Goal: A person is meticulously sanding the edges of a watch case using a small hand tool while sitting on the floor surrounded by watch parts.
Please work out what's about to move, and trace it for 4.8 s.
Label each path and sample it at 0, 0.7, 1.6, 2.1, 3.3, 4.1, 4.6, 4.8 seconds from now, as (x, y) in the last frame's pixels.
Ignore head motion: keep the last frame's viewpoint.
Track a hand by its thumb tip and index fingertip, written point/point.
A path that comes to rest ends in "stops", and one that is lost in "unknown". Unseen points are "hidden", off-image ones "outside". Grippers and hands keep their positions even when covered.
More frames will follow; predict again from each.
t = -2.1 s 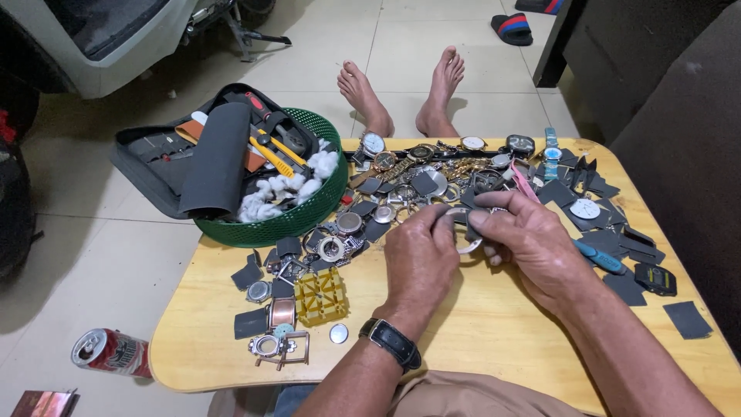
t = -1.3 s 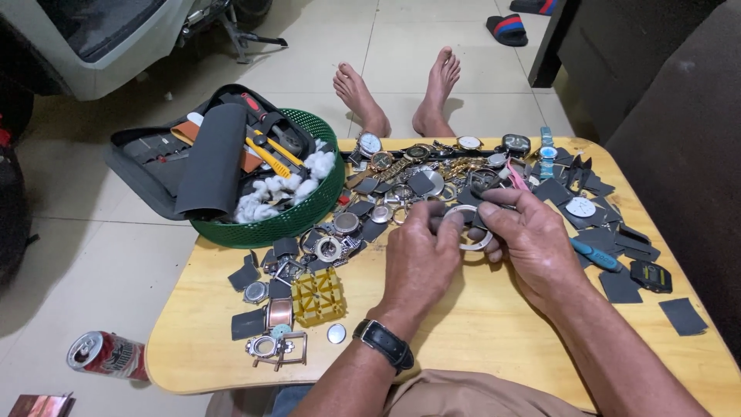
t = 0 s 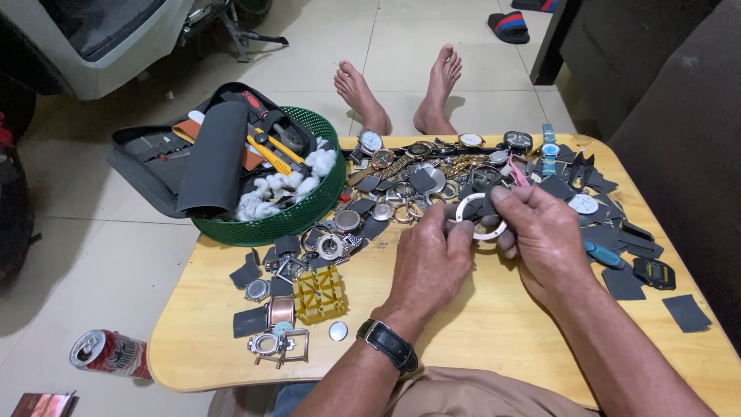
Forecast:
silver ring-shaped watch case: (480, 217) (472, 222) (466, 227) (477, 223) (465, 217) stops
small dark gray sandpaper piece: (491, 204) (477, 208) (478, 213) (491, 206) (474, 195) (474, 210) (472, 205) (473, 216)
left hand: (458, 226)/(463, 214) (445, 220)/(452, 203) (443, 218)/(447, 207) (486, 223)/(484, 239) (449, 208)/(460, 216) (446, 208)/(454, 217) (445, 210)/(455, 218) (449, 214)/(463, 218)
right hand: (497, 189)/(501, 199) (489, 192)/(491, 202) (482, 198)/(483, 207) (497, 192)/(489, 192) (492, 206)/(493, 190) (488, 197)/(476, 191) (486, 208)/(489, 186) (477, 206)/(484, 192)

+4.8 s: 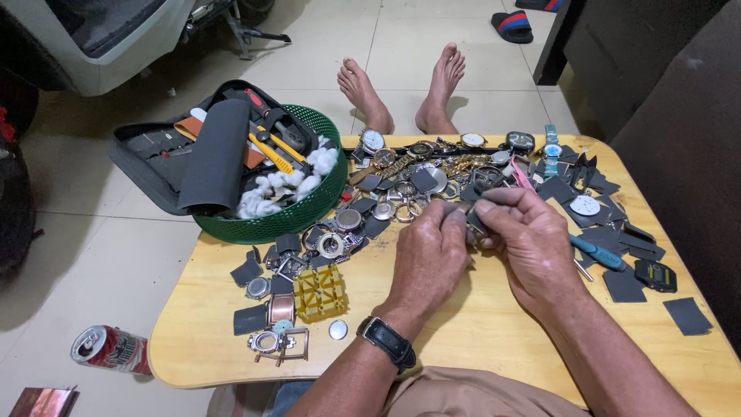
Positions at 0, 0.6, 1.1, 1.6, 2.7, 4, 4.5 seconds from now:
left hand: (453, 214)/(467, 219) (452, 221)/(470, 221) (462, 223)/(479, 221) (469, 216)/(479, 229) (461, 220)/(478, 219) (463, 217)/(477, 220) (463, 220)/(482, 207)
right hand: (481, 207)/(488, 192) (489, 196)/(498, 192) (499, 196)/(506, 194) (495, 195)/(494, 189) (507, 201)/(507, 189) (496, 199)/(494, 191) (502, 198)/(501, 192)

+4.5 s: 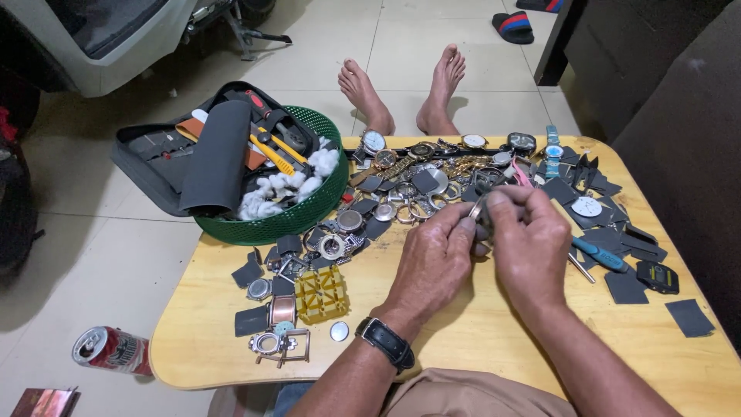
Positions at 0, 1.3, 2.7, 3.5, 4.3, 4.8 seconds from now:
small dark gray sandpaper piece: (486, 212) (491, 207) (504, 210) (492, 213) (489, 210) (486, 202)
left hand: (463, 219)/(483, 206) (464, 224)/(485, 229) (468, 210)/(482, 223) (465, 215)/(475, 213) (473, 218)/(484, 226) (467, 215)/(480, 227)
right hand: (503, 197)/(502, 191) (499, 203)/(492, 187) (512, 198)/(526, 179) (500, 200)/(516, 185) (497, 206)/(509, 186) (496, 197)/(496, 183)

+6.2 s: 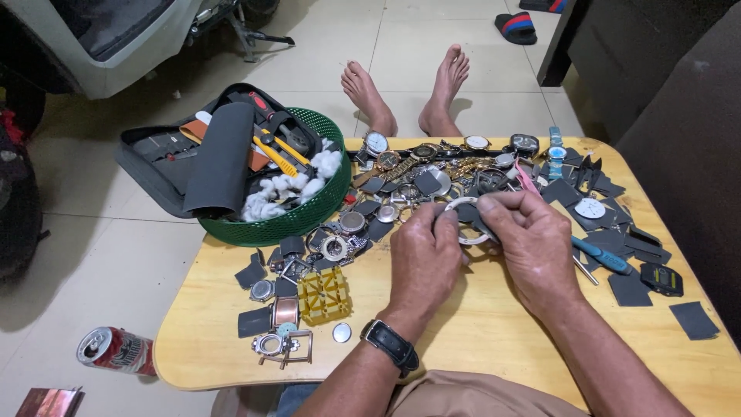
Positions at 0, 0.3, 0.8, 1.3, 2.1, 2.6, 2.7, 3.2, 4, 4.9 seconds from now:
left hand: (446, 217)/(455, 215) (457, 222)/(462, 208) (461, 217)/(461, 214) (449, 223)/(458, 219) (445, 217)/(454, 209) (439, 217)/(448, 212) (436, 216)/(444, 211) (444, 218)/(447, 215) stops
right hand: (485, 201)/(488, 200) (494, 187)/(499, 190) (482, 198)/(478, 198) (482, 202)/(489, 191) (484, 209)/(493, 191) (476, 218)/(485, 197) (473, 220)/(481, 202) (487, 206)/(495, 193) (487, 194)/(495, 186) (471, 197)/(478, 188)

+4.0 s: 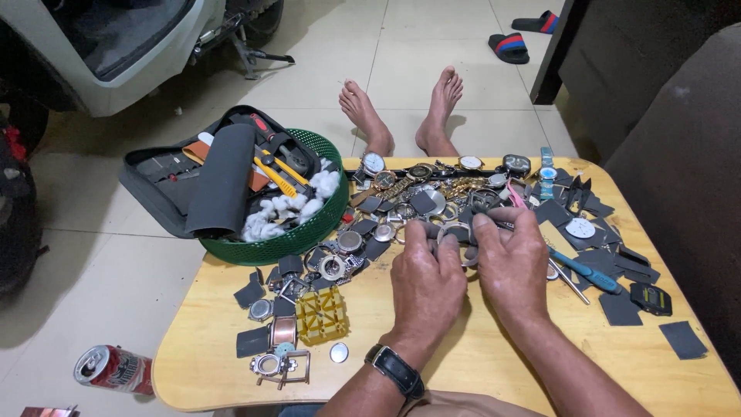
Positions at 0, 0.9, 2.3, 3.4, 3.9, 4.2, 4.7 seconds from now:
right hand: (482, 214)/(490, 205) (466, 216)/(473, 206) (475, 219)/(488, 213) (478, 219)/(487, 211) (468, 230)/(480, 217) (473, 225)/(483, 217) (466, 223)/(471, 221)

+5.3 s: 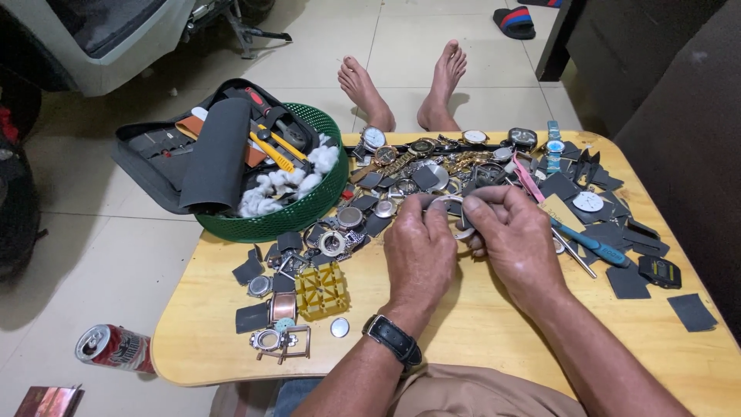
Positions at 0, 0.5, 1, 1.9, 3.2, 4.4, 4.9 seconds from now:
small dark gray sandpaper piece: (461, 213) (466, 212) (462, 208) (472, 208) (459, 210) (479, 216) (469, 216)
left hand: (431, 207)/(442, 205) (440, 209)/(449, 210) (437, 209)/(434, 205) (448, 211)/(445, 196) (439, 206)/(439, 199) (449, 213)/(451, 203) (450, 216)/(456, 207)
right hand: (469, 201)/(475, 196) (471, 200)/(477, 197) (471, 188)/(483, 198) (481, 186)/(482, 186) (466, 201)/(476, 186) (486, 190)/(496, 180) (488, 186)/(497, 179)

